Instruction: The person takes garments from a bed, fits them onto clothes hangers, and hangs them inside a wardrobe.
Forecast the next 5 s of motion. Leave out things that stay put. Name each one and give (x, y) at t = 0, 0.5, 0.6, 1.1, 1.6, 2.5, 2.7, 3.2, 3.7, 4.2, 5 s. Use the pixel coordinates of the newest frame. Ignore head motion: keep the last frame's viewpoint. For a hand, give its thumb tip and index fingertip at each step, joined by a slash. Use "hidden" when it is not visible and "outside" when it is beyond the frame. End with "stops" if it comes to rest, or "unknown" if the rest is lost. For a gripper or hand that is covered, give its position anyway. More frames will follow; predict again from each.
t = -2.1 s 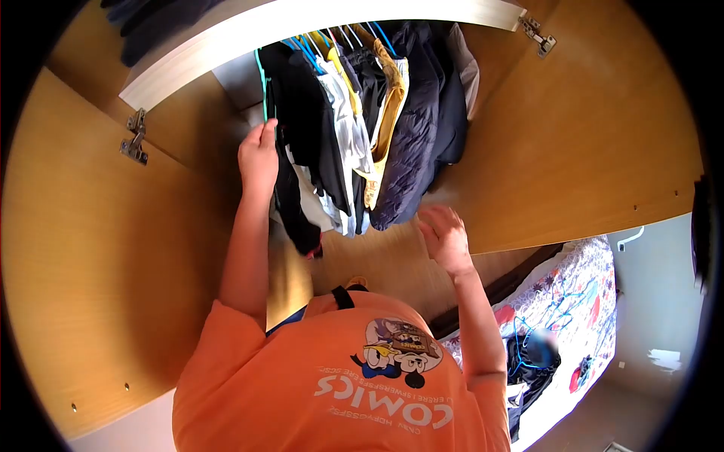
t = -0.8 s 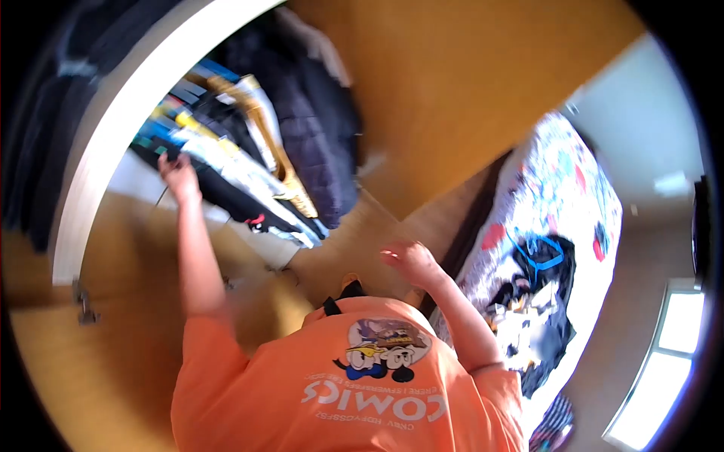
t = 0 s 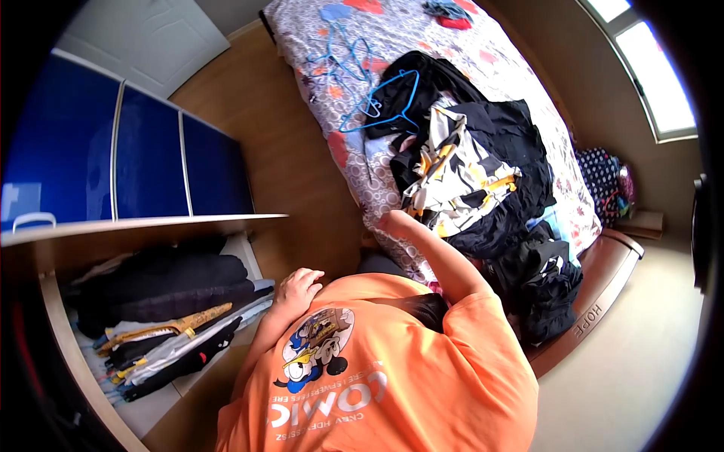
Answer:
white, yellow and black patterned garment: (458, 175) (463, 170) (467, 166) (434, 175) (344, 155) (332, 121) (342, 126) (375, 143) (413, 157) (337, 217) (248, 285)
pale grey clothes hanger: (353, 90) (353, 90) (353, 90) (353, 90) (353, 90) (358, 60) (371, 46) (415, 54) (310, 146) (323, 128) (342, 178)
left hand: (319, 286)/(320, 275) (350, 256)/(351, 243) (350, 248)/(350, 230) (362, 185)/(358, 176) (301, 176)/(306, 182) (300, 171)/(298, 180) unknown
right hand: (378, 228)/(380, 226) (414, 197)/(412, 196) (409, 183)/(402, 183) (542, 182)/(527, 212) (379, 144)/(384, 146) (368, 95)/(368, 104) (376, 86)/(373, 94) (430, 97)/(431, 107) (355, 201)/(348, 170) (346, 168)/(331, 172) (315, 218)/(316, 231)

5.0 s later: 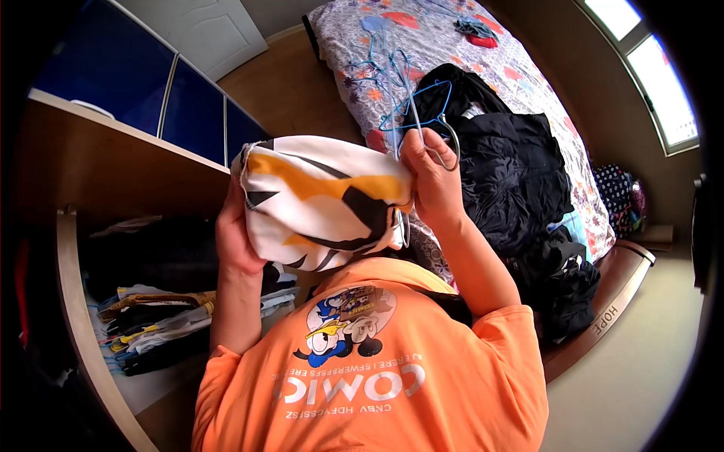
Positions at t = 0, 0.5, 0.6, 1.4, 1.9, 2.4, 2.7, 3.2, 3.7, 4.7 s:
white, yellow and black patterned garment: (326, 203) (304, 191) (306, 185) (343, 204) (376, 200) (337, 199) (336, 192) (328, 199) (311, 199) (348, 182)
pale grey clothes hanger: (413, 130) (332, 151) (337, 131) (353, 127) (388, 110) (364, 133) (375, 111) (338, 139) (407, 131) (434, 94)
left hand: (234, 179)/(256, 156) (272, 215)/(295, 156) (291, 196)/(287, 168) (261, 154)/(252, 145) (345, 205)/(337, 176) (276, 181)/(284, 164) (302, 183)/(296, 162) (289, 156)/(306, 149) (207, 185)/(197, 155) (260, 191)/(267, 177)
right hand: (407, 137)/(403, 152) (335, 186)/(337, 173) (364, 156)/(354, 166) (375, 202)/(364, 161) (402, 137)/(373, 148) (384, 140)/(383, 151) (365, 167)/(380, 133) (329, 178)/(350, 150) (393, 132)/(391, 116) (413, 103)/(405, 96)

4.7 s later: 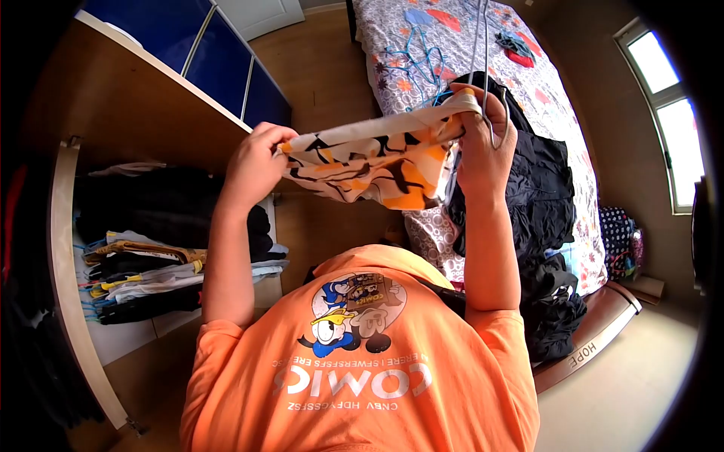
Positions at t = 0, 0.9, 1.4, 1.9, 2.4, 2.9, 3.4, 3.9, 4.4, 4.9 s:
white, yellow and black patterned garment: (379, 160) (381, 170) (367, 174) (352, 185) (345, 194) (327, 177) (313, 154) (342, 177) (379, 122) (373, 124)
pale grey clothes hanger: (480, 96) (470, 103) (473, 128) (436, 149) (430, 156) (454, 193) (388, 177) (379, 185) (491, 128) (466, 140)
left hand: (281, 151)/(292, 139) (307, 145)/(323, 148) (272, 124)/(287, 115) (259, 118)/(289, 119) (239, 138)/(281, 131) (270, 111)/(285, 120) (269, 110)/(264, 102) (323, 144)/(330, 127) (289, 144)/(273, 126) (268, 116)/(277, 103)
right hand: (464, 98)/(456, 89) (461, 111)/(460, 101) (471, 137)/(474, 123) (449, 164)/(450, 171) (450, 164)/(443, 178) (489, 197)/(478, 189) (413, 171)/(405, 170) (395, 175)/(390, 171) (517, 158)/(501, 142) (492, 150)/(485, 144)

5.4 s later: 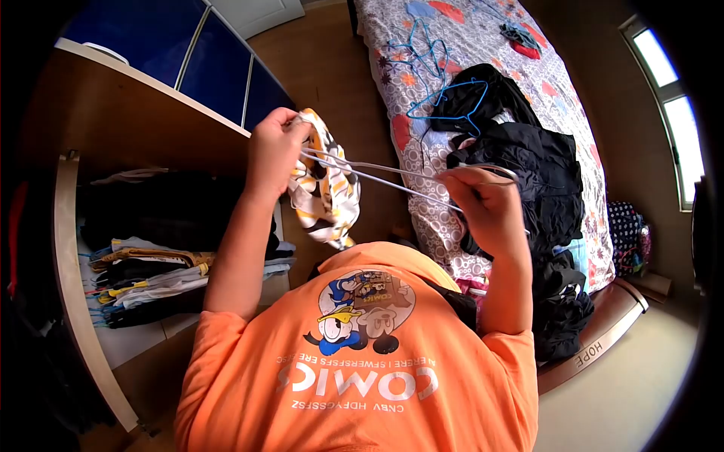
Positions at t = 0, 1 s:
white, yellow and black patterned garment: (324, 183) (371, 164)
pale grey clothes hanger: (419, 184) (423, 98)
left hand: (307, 122)/(307, 123) (329, 127)/(330, 113)
right hand: (446, 184)/(443, 180) (420, 164)/(434, 156)

